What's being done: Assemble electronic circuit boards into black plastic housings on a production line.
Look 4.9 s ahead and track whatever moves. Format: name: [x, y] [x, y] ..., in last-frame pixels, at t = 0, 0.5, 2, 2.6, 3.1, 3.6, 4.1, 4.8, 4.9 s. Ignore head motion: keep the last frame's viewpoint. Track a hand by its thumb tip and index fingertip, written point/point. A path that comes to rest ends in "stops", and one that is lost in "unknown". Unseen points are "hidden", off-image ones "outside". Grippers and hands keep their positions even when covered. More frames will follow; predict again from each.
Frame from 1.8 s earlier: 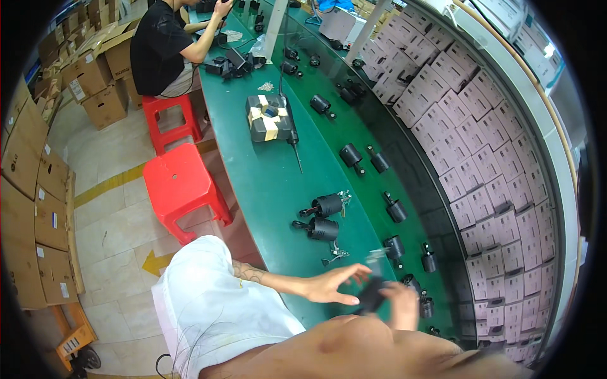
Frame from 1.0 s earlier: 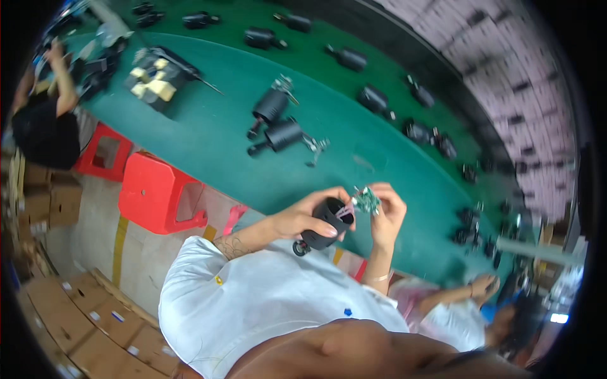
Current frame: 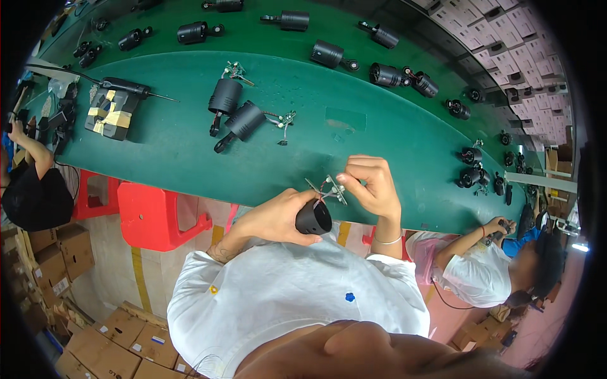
black cylindrical housing: [313, 217] [307, 233] [314, 224] [315, 209] [316, 196] [316, 192] [317, 195] [310, 189] [309, 189]
green wired circuit board: [336, 189] [321, 193] [331, 191] [340, 183] [345, 178] [328, 186] [318, 190] [312, 185] [309, 184]
left hand: [315, 236]/[319, 209] [297, 258]/[329, 237] [311, 250]/[328, 181] [311, 237]/[319, 174] [330, 220]/[330, 166] [331, 199]/[331, 163] [334, 191]/[326, 171] [325, 186]/[319, 166] [325, 186]/[319, 166]
right hand: [337, 175]/[350, 183] [311, 180]/[323, 190] [329, 185]/[335, 179] [340, 187]/[347, 184] [347, 187]/[349, 186] [332, 195]/[330, 193] [323, 202]/[317, 202] [316, 193]/[314, 190] [315, 192]/[318, 183]

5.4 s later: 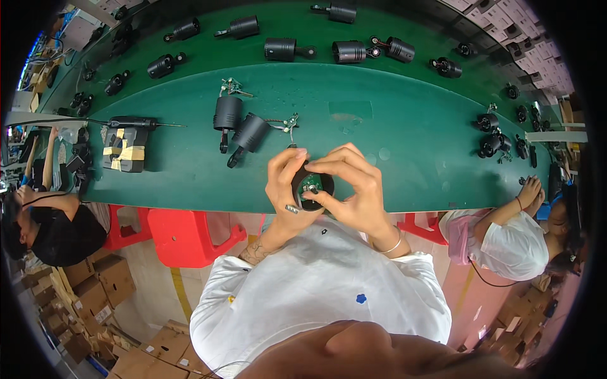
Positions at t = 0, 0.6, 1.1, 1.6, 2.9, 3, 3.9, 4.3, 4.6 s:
black cylindrical housing: [312, 188] [315, 178] [306, 187] [309, 190] [309, 185] [308, 185] [310, 189] [290, 190] [300, 204]
green wired circuit board: [311, 186] [310, 184] [309, 183] [314, 189] [312, 183] [311, 182] [310, 181] [293, 187] [303, 197]
left hand: [329, 179]/[304, 151] [326, 183]/[312, 146] [328, 190]/[310, 158] [327, 185]/[308, 167] [320, 179]/[306, 168] [319, 178]/[306, 168] [310, 194]/[310, 162] [292, 195]/[302, 167] [299, 209]/[316, 188]
right hand: [308, 197]/[309, 172] [305, 196]/[309, 180] [320, 193]/[322, 178] [305, 196]/[304, 188] [301, 195]/[315, 153] [301, 195]/[315, 153] [299, 189]/[305, 155] [307, 200]/[301, 159] [306, 208]/[288, 168]

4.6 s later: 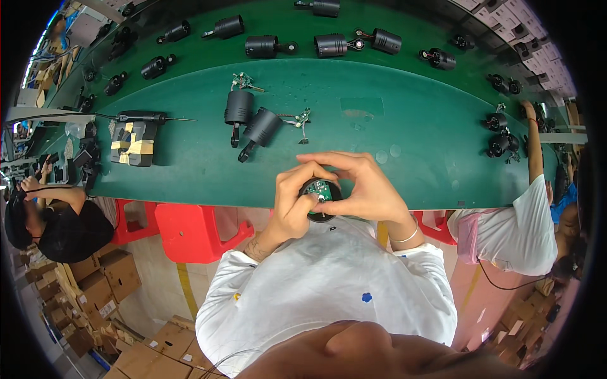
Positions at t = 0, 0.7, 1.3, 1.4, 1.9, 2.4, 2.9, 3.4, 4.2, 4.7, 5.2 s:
black cylindrical housing: [320, 199] [315, 204] [317, 193] [317, 192] [320, 191] [341, 149] [411, 56] [395, 46] stops
green wired circuit board: [319, 192] [316, 198] [319, 185] [319, 184] [320, 187] [357, 150] hidden hidden hidden hidden hidden
black cylindrical housing: [263, 127] [263, 127] [263, 127] [263, 127] [263, 127] [263, 127] [263, 127] [263, 127] [270, 132] [315, 192] [314, 203]
green wired circuit board: [303, 118] [303, 118] [303, 118] [303, 118] [303, 118] [303, 118] [303, 118] [303, 118] [311, 119] [335, 151] [325, 164]
left hand: [314, 204]/[331, 184] [315, 207]/[329, 184] [318, 197]/[325, 169] [317, 196]/[323, 167] [322, 201]/[320, 169] [246, 266]/[233, 179] [117, 286]/[104, 244] [165, 311]/[156, 281] [276, 142]/[258, 127] [317, 213]/[321, 171] [316, 235]/[327, 177]
right hand: [321, 204]/[304, 163] [314, 214]/[297, 166] [307, 196]/[302, 154] [307, 195]/[303, 152] [308, 202]/[302, 159] [342, 162]/[345, 117] [402, 58]/[416, 46] [325, 95]/[321, 79] [322, 121]/[322, 117] [338, 138]/[353, 144] [328, 164]/[324, 168]

